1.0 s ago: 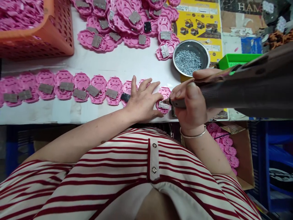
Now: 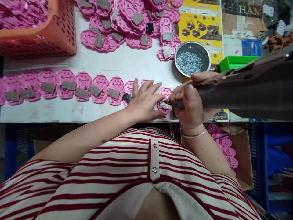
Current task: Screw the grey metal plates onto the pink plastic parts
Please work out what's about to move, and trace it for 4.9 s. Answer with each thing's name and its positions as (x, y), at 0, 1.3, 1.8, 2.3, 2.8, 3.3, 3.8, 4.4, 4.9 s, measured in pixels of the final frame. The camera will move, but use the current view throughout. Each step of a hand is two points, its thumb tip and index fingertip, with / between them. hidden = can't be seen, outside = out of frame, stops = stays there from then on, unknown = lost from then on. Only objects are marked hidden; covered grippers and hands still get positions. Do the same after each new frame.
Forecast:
grey electric screwdriver: (238, 90) (235, 82) (235, 73) (247, 86) (292, 128) (270, 125) (266, 126) (273, 109) (261, 90)
pink plastic part with grey plate: (165, 101) (165, 101) (165, 101) (165, 101) (161, 85) (149, 49) stops
pink plastic part with grey plate: (146, 87) (146, 87) (146, 87) (146, 87) (146, 90) (146, 94) (157, 99) (159, 100) (160, 100)
left hand: (164, 111)/(165, 100) (164, 109)/(164, 101) (163, 107)/(165, 101) (164, 110)/(164, 101) (162, 95)/(159, 84) (145, 100)/(144, 88) (157, 107)/(155, 101) (157, 103)/(157, 101) (157, 104)/(159, 104)
right hand: (187, 90)/(189, 76) (183, 85)/(191, 74) (176, 84)/(181, 74) (204, 80)/(207, 63) (262, 113)/(274, 104) (253, 111)/(263, 105) (248, 112)/(256, 104) (252, 93)/(260, 84) (233, 78)/(235, 69)

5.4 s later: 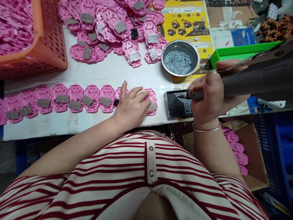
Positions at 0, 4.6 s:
grey electric screwdriver: (245, 79) (255, 93)
right hand: (212, 74)/(217, 64) (224, 81)/(238, 69)

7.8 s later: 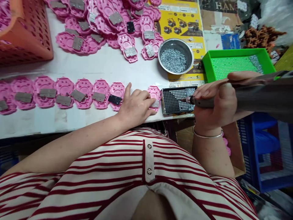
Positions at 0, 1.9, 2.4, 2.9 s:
grey electric screwdriver: (250, 98) (211, 92) (219, 90) (228, 89)
right hand: (220, 86)/(228, 75) (169, 93)/(171, 76) unknown

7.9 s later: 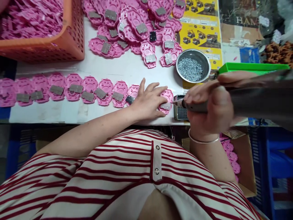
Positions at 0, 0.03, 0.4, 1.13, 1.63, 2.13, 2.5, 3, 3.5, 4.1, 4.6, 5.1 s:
grey electric screwdriver: (250, 100) (254, 102) (249, 113) (265, 121) (273, 110) (265, 104) (263, 103) (265, 117) (248, 110) (246, 100) (264, 115) (262, 118)
pink plastic part with grey plate: (166, 101) (165, 99) (160, 69) stops
pink plastic part with black plate: (133, 96) (133, 96) (133, 96) (167, 107) (171, 107) stops
left hand: (165, 112)/(166, 103) (165, 108)/(166, 100) (146, 92)/(149, 80) (161, 114)/(167, 107) (161, 108)/(163, 106) (160, 110)/(163, 107) (164, 109)/(166, 107) (168, 109)/(169, 105) (168, 110)/(169, 107) (168, 111)/(169, 105) (171, 111)/(168, 112) (171, 113)/(169, 112)
right hand: (208, 93)/(213, 75) (213, 95)/(219, 78) (220, 106)/(201, 112) (241, 105)/(249, 95) (244, 97)/(253, 87) (229, 95)/(236, 85) (227, 95)/(233, 84) (247, 98)/(257, 93) (211, 102)/(207, 84) (207, 96)/(209, 82) (268, 96)/(226, 100) (255, 104)/(242, 101)

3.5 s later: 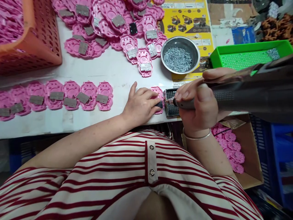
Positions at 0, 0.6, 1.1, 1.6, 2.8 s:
grey electric screwdriver: (240, 95) (236, 83) (255, 99) (251, 102) hidden
left hand: (160, 106)/(161, 102) (161, 106)/(161, 100) (163, 106)/(160, 107) (162, 108)/(160, 108) (160, 104)/(157, 106)
right hand: (196, 90)/(193, 71) (191, 84)/(194, 68) unknown

